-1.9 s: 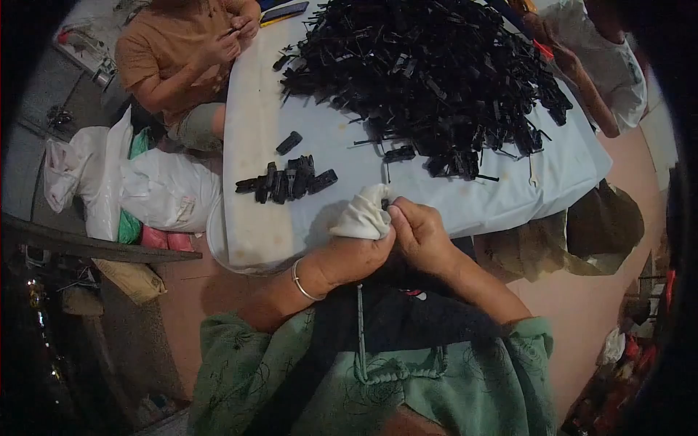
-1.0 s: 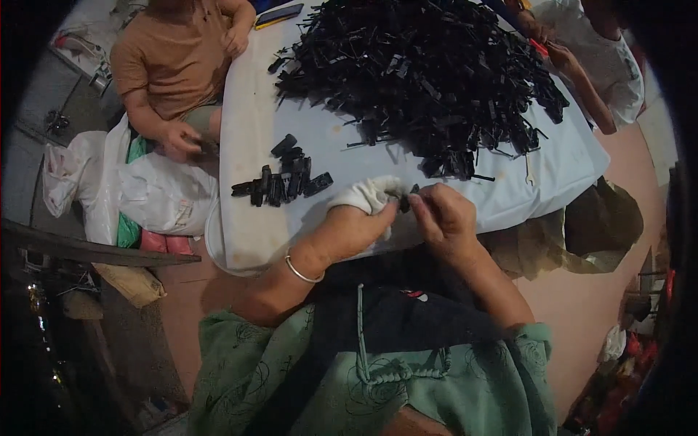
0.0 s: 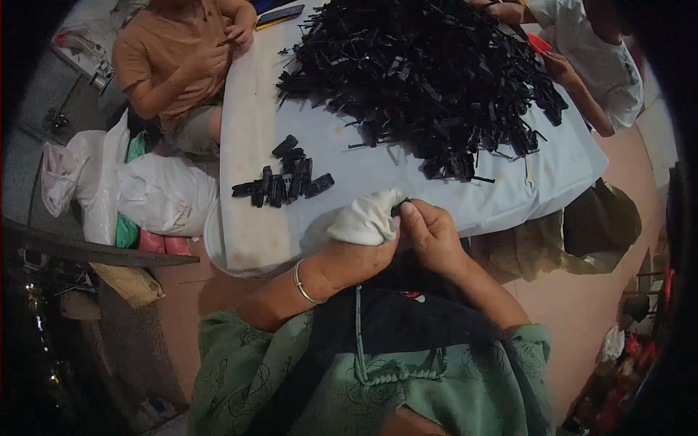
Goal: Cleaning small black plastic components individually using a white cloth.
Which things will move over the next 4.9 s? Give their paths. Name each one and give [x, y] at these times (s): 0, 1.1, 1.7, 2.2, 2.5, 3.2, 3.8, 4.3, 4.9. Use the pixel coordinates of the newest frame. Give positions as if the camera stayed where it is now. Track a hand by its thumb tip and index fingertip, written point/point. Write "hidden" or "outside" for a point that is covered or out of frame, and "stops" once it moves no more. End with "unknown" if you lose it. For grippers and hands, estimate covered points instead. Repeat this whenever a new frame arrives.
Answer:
black plastic component: [399, 207] [403, 210] [366, 184] [336, 163] stops
black plastic component: hidden hidden [462, 194] [415, 209] [410, 207] [391, 190] [400, 205] [405, 215] [302, 200]
black plastic component: hidden hidden hidden [427, 168] [427, 168] [427, 168] [427, 168] [427, 168] [413, 200]
left hand: [399, 220]/[398, 198] [401, 223]/[407, 200] [333, 183]/[338, 159] [414, 222]/[420, 206] [404, 216]/[406, 195] [393, 202]/[390, 181] [402, 221]/[408, 197] [386, 222]/[389, 209] [396, 199]/[402, 198]
right hand: [402, 208]/[402, 224] [401, 218]/[405, 233] [467, 207]/[471, 202] [421, 209]/[435, 223] [416, 215]/[418, 227] [412, 220]/[411, 213] [414, 215]/[419, 223] [407, 215]/[409, 227] [431, 223]/[432, 220]

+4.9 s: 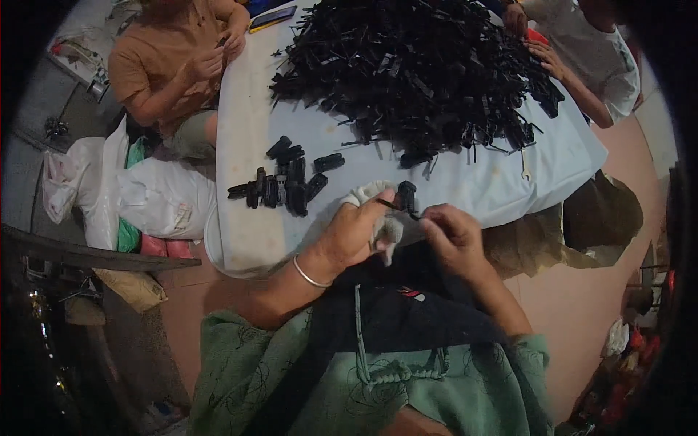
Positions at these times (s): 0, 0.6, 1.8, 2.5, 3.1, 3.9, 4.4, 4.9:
black plastic component: [407, 196] [403, 206] [399, 208] [313, 212] stops
black plastic component: [416, 158] [416, 158] [416, 158] [417, 190] [407, 204] [409, 207] [387, 189] [399, 208]
left hand: [390, 196]/[397, 195] [401, 218]/[403, 197] [397, 219]/[401, 196] [398, 197]/[413, 175] [405, 214]/[412, 201] [404, 219]/[406, 198] [390, 201]/[390, 177] [402, 227]/[411, 205]
right hand: [427, 220]/[429, 217] [414, 213]/[419, 223] [404, 219]/[409, 226] [446, 188]/[451, 184] [428, 212]/[430, 206] [408, 210]/[411, 226] [416, 224]/[414, 214] [408, 221]/[420, 228]

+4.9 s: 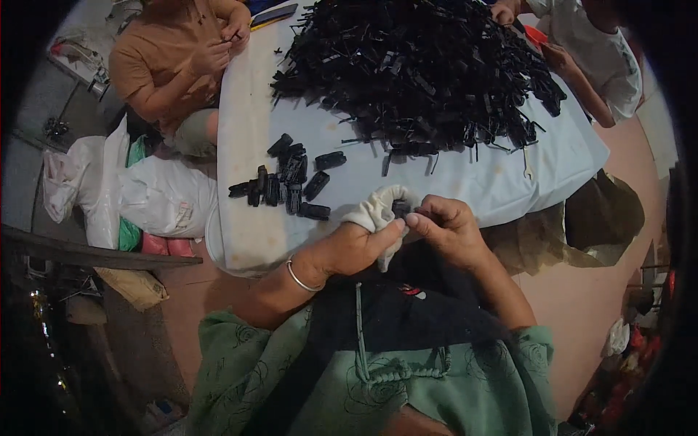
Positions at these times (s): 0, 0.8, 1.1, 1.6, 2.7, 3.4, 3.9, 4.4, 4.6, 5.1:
black plastic component: [400, 207] hidden hidden [317, 167] stops
black plastic component: [417, 149] [417, 149] [402, 168] [412, 183] [398, 192] [358, 156] [332, 134] stops
black plastic component: hidden hidden hidden hidden hidden [401, 183] [395, 186] [405, 196] [405, 196] [385, 175]
left hand: [403, 226]/[412, 203] [358, 203]/[367, 180] [350, 184]/[361, 155] [408, 192]/[413, 170] [396, 206]/[402, 184] [370, 202]/[382, 182] [390, 201]/[388, 181] [405, 211]/[405, 186] [405, 208]/[405, 187] [389, 187]/[385, 163]
right hand: [409, 219]/[421, 226] [401, 187]/[410, 192] [417, 180]/[419, 157] [405, 213]/[415, 205] [411, 201]/[410, 194] [409, 198]/[416, 206] [415, 215]/[413, 207] [413, 197]/[421, 209] [406, 200]/[408, 215] [414, 213]/[412, 204]

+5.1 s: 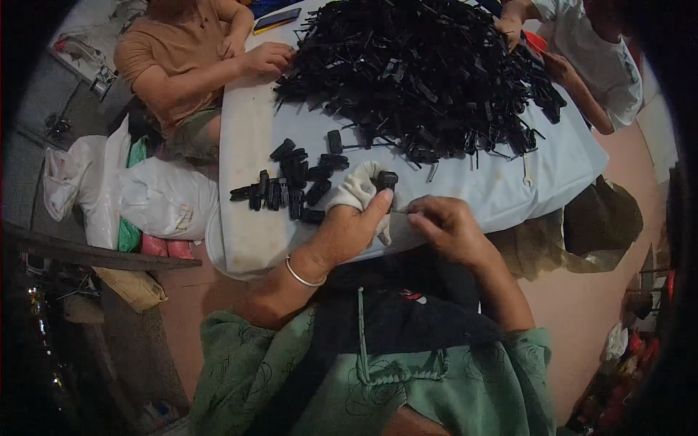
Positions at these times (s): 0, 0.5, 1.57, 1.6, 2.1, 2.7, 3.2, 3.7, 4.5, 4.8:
black plastic component: [386, 182] [399, 201] hidden hidden [340, 192] stops
black plastic component: hidden hidden [423, 162] [423, 162] [401, 191] [402, 204] stops
left hand: [390, 194]/[386, 170] [400, 214]/[405, 190] [325, 176]/[330, 163] [330, 175]/[335, 160] [400, 189]/[400, 178] [407, 212]/[414, 193] [408, 214]/[412, 188] [405, 210]/[407, 183] [399, 209]/[404, 182] [401, 214]/[408, 190]
right hand: [414, 220]/[412, 210] [414, 210]/[416, 219] [432, 171]/[440, 161] [433, 173]/[441, 163] [415, 198]/[414, 192] [411, 196]/[421, 195] [415, 198]/[425, 209] [408, 199]/[410, 218] [414, 212]/[417, 211] [408, 211]/[414, 223]

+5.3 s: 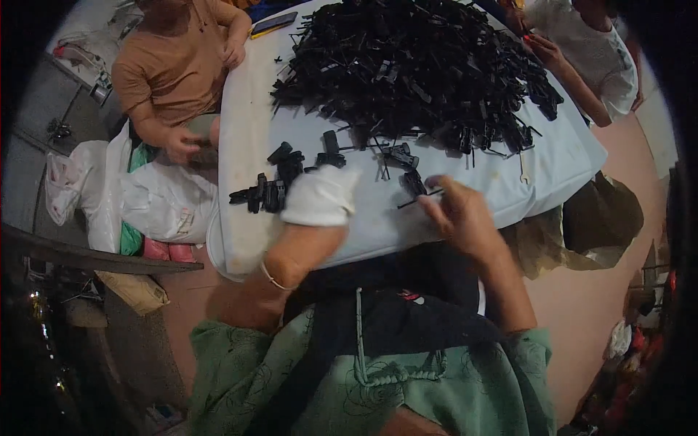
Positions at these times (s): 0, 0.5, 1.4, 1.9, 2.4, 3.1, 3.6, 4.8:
black plastic component: [413, 183] [411, 195] [405, 208] [397, 197] [400, 203] hidden hidden hidden
black plastic component: hidden [411, 154] [411, 154] [411, 154] [411, 154] [410, 155] [420, 176] [415, 180]
black plastic component: hidden hidden hidden hidden hidden hidden [341, 178] [385, 206]
left hand: [346, 200]/[355, 177] [409, 207]/[407, 182] [405, 219]/[405, 199] [398, 211]/[401, 182] [399, 216]/[407, 196] [327, 179]/[339, 158] [339, 191]/[357, 165] [381, 223]/[391, 198]
right hand: [428, 201]/[433, 204] [419, 227]/[424, 225] [407, 206]/[406, 224] [414, 216]/[413, 214] [410, 210]/[416, 224] [419, 167]/[428, 157] [427, 187]/[434, 172] [387, 216]/[388, 231]

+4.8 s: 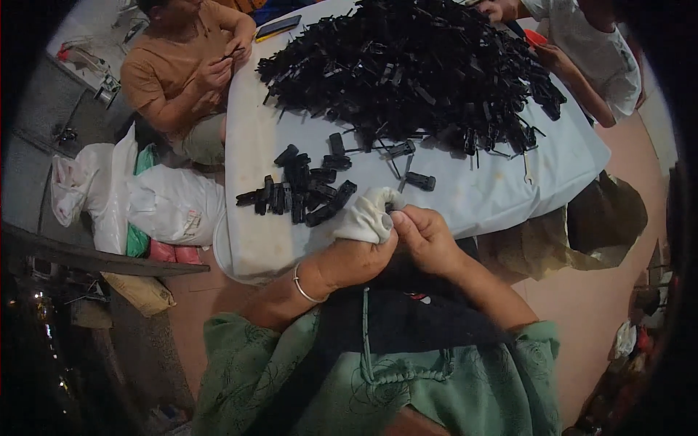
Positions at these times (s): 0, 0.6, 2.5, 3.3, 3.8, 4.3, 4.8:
black plastic component: [420, 181] [422, 184] [401, 215] [397, 203] [384, 202] hidden hidden
black plastic component: [400, 149] [400, 149] [400, 149] [400, 149] [400, 149] [396, 166] [410, 201]
left hand: [387, 224]/[397, 199] [372, 195]/[379, 177] [401, 222]/[402, 199] [400, 219]/[406, 197] [382, 213]/[384, 189] [358, 181]/[365, 175] [406, 208]/[408, 192]
right hand: [393, 217]/[393, 231] [431, 202]/[432, 178] [409, 212]/[409, 227] [410, 213]/[417, 227] [389, 204]/[396, 221] [414, 201]/[417, 193] [408, 208]/[421, 206]

